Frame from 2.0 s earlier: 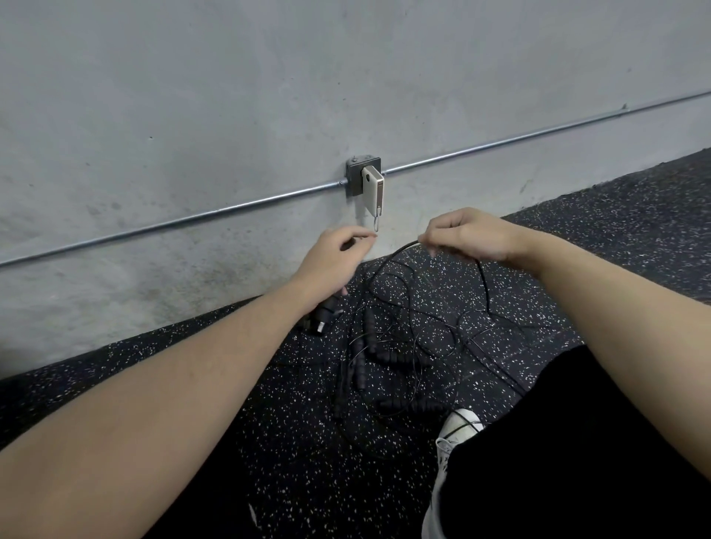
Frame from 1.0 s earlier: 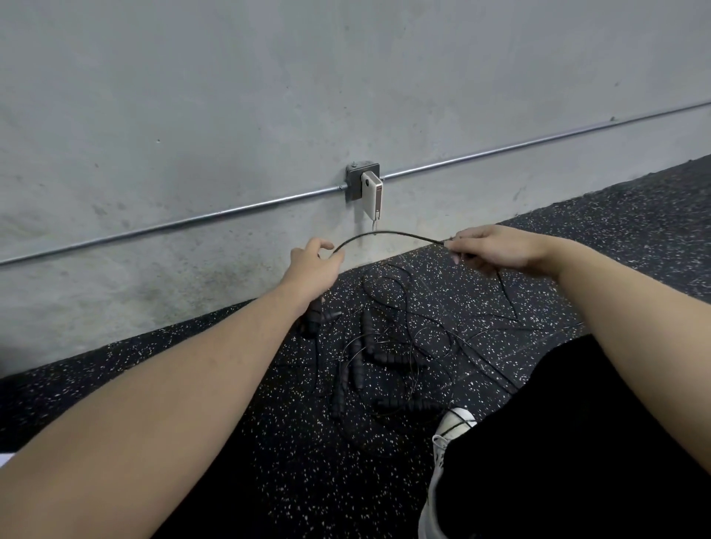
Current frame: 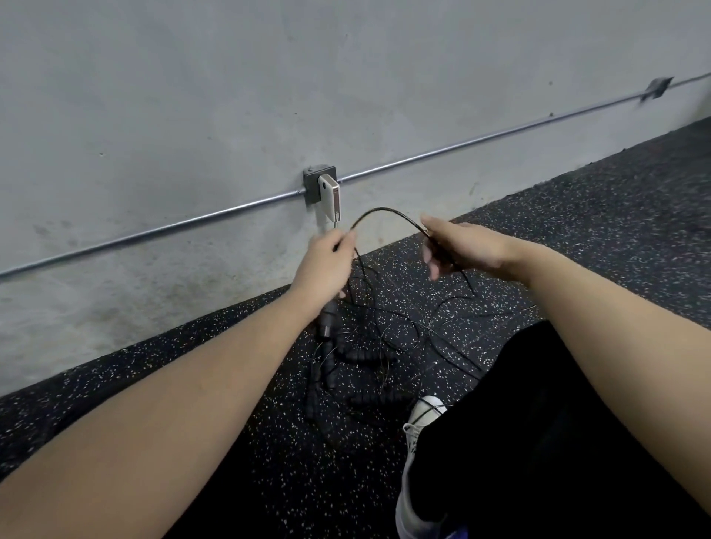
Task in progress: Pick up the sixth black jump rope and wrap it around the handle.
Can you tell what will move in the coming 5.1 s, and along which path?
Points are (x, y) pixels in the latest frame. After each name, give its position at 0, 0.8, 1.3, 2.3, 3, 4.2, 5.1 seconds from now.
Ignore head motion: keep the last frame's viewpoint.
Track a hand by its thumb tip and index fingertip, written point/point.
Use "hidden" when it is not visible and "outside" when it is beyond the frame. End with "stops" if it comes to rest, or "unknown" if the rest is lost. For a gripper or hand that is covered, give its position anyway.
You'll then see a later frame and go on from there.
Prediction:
black jump rope with foam handles: (367, 291) (396, 306) (379, 296) (388, 310) (367, 300) (375, 303) (386, 320)
left hand: (355, 232)/(357, 257) (420, 265)/(414, 264) (370, 230)/(365, 242) (428, 264)/(419, 257) (343, 223)/(343, 223) (388, 258)/(375, 231) (418, 273)/(417, 239)
right hand: (418, 219)/(423, 264) (417, 253)/(441, 268) (426, 235)/(429, 273) (417, 247)/(432, 266) (426, 250)/(453, 262) (431, 250)/(448, 261) (430, 258)/(436, 266)

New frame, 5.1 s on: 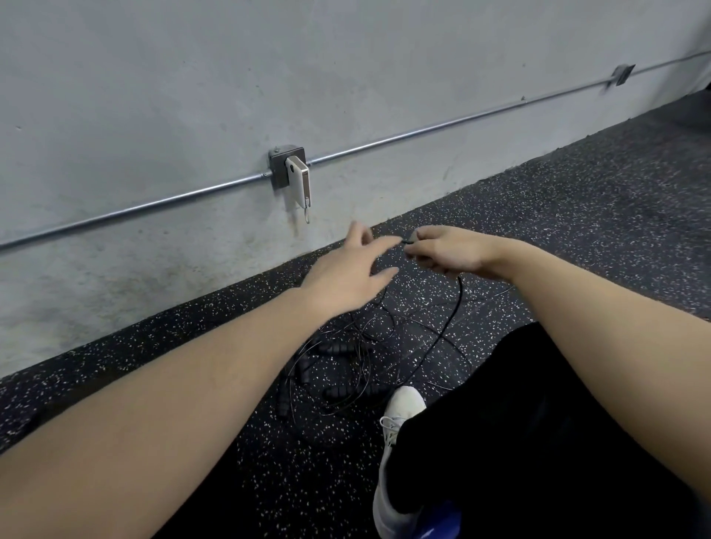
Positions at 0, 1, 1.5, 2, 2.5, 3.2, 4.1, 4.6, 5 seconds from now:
black jump rope with foam handles: (361, 317) (362, 295) (358, 290) (328, 291) (277, 302) (195, 290) (161, 289) (162, 298) (190, 273)
left hand: (394, 265)/(393, 229) (369, 230)/(360, 238) (378, 224)/(385, 237) (344, 213)/(354, 221) (286, 224)/(300, 240) (195, 237)/(186, 231) (155, 262)/(192, 263) (163, 279)/(196, 265) (168, 267)/(214, 284)
right hand: (406, 249)/(413, 258) (410, 217)/(402, 225) (405, 217)/(384, 224) (346, 228)/(350, 228) (294, 234)/(293, 234) (197, 226)/(206, 233) (174, 216)/(185, 226) (180, 215)/(224, 253) (189, 188)/(240, 213)

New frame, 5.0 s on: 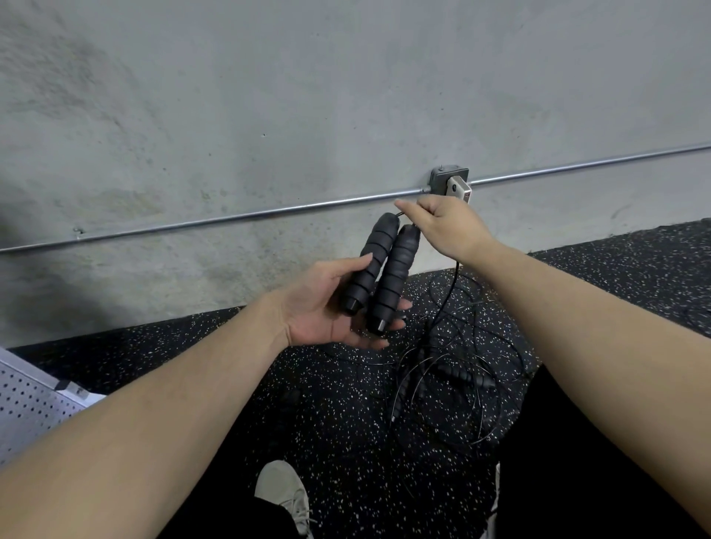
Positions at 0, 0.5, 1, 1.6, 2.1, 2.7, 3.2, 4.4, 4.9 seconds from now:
black jump rope with foam handles: (383, 272) (344, 230) (364, 221) (351, 219) (373, 217) (408, 232) (452, 291) (374, 263) (380, 233)
left hand: (377, 265)/(404, 287) (357, 241)/(337, 210) (378, 219)/(368, 208) (359, 228)/(364, 230) (372, 231)/(367, 227) (394, 241)/(386, 237) (434, 298)/(446, 285) (366, 260)/(381, 237) (368, 242)/(371, 214)
right hand: (397, 199)/(431, 227) (402, 209)/(398, 218) (378, 264)/(386, 266) (418, 282)/(417, 301) (448, 274)/(464, 297) (461, 276)/(463, 296) (470, 283)/(477, 288) (434, 299)/(439, 307) (388, 243)/(390, 266)

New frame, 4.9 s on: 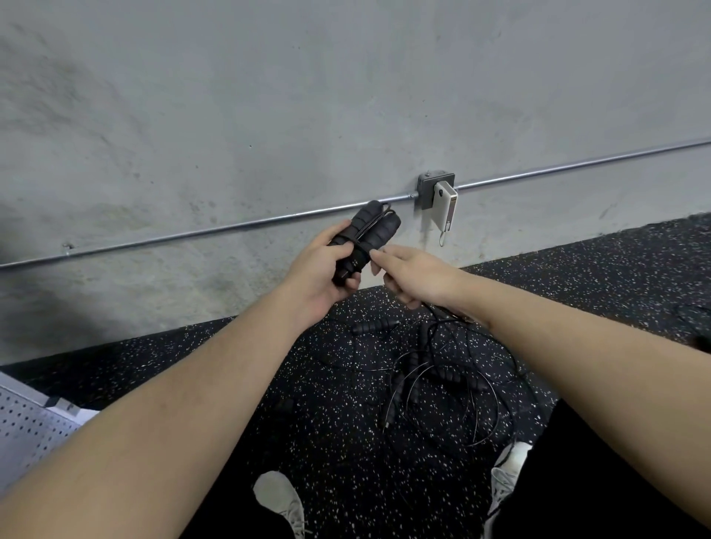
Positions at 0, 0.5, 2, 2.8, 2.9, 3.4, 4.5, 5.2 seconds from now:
black jump rope with foam handles: (362, 241) (365, 229) (343, 285) (358, 246) (358, 236) (351, 208) (384, 332) (361, 244)
left hand: (351, 250)/(353, 222) (347, 228)/(363, 227) (345, 263)/(345, 247) (350, 238)/(355, 220) (347, 231)/(346, 211) (321, 210)/(332, 221) (390, 312)/(388, 273) (343, 248)/(350, 240)
right hand: (370, 251)/(373, 274) (365, 259)/(378, 284) (415, 271)/(416, 283) (396, 227)/(386, 263) (385, 235)/(387, 270) (378, 266)/(367, 285) (377, 287)/(386, 299) (368, 258)/(357, 257)

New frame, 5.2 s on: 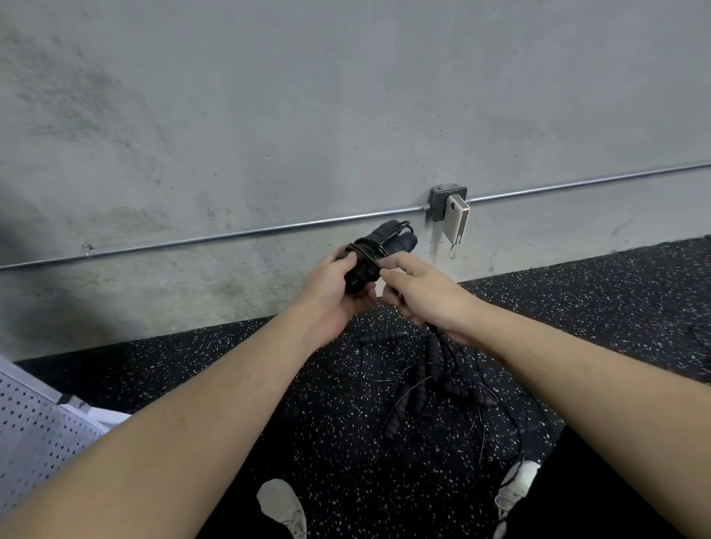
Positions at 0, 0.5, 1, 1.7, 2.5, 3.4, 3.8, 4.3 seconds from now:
black jump rope with foam handles: (375, 255) (384, 234) (407, 245) (382, 259) (402, 296) (383, 245) (394, 253) (385, 277)
left hand: (358, 258)/(364, 251) (353, 248)/(365, 247) (383, 240)/(371, 251) (362, 247)/(373, 261) (394, 285)/(389, 267) (363, 242)/(355, 232) (377, 244)/(378, 255) (411, 304)/(391, 267)
right hand: (383, 269)/(372, 268) (380, 271)/(378, 255) (386, 281)/(384, 259) (406, 281)/(432, 298) (409, 264)/(424, 274) (392, 253)/(384, 271) (404, 242)/(417, 281) (385, 271)/(412, 307)

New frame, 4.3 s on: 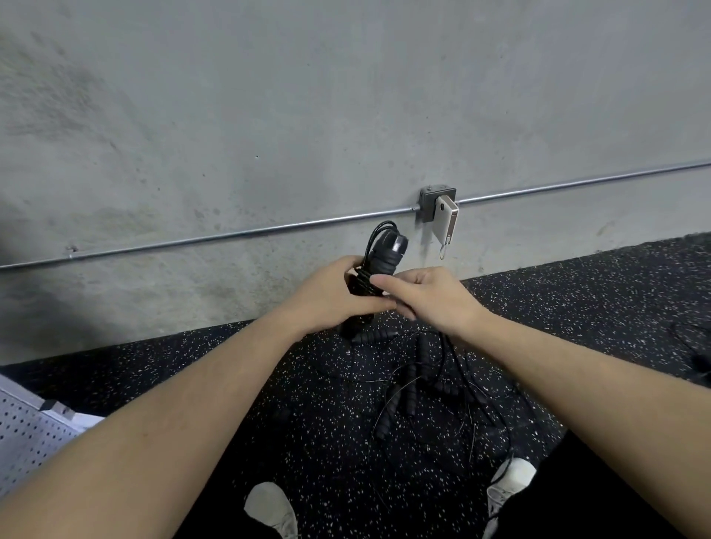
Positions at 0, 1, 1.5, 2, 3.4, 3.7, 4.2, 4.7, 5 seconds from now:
black jump rope with foam handles: (373, 278) (386, 295) (392, 322) (385, 291) (346, 261) (337, 255) (376, 327) (366, 330) (360, 305)
left hand: (399, 304)/(380, 268) (378, 327)/(395, 278) (391, 343)/(396, 300) (401, 311)/(382, 262) (350, 227)/(359, 249) (340, 221)/(350, 243) (403, 313)/(399, 307) (405, 325)/(395, 291) (387, 282)/(376, 271)
right hand: (373, 272)/(400, 308) (415, 291)/(417, 300) (394, 278)/(397, 301) (388, 272)/(383, 256) (414, 276)/(405, 295) (430, 275)/(414, 285) (406, 282)/(412, 284) (378, 286)/(385, 289) (387, 278)/(367, 269)

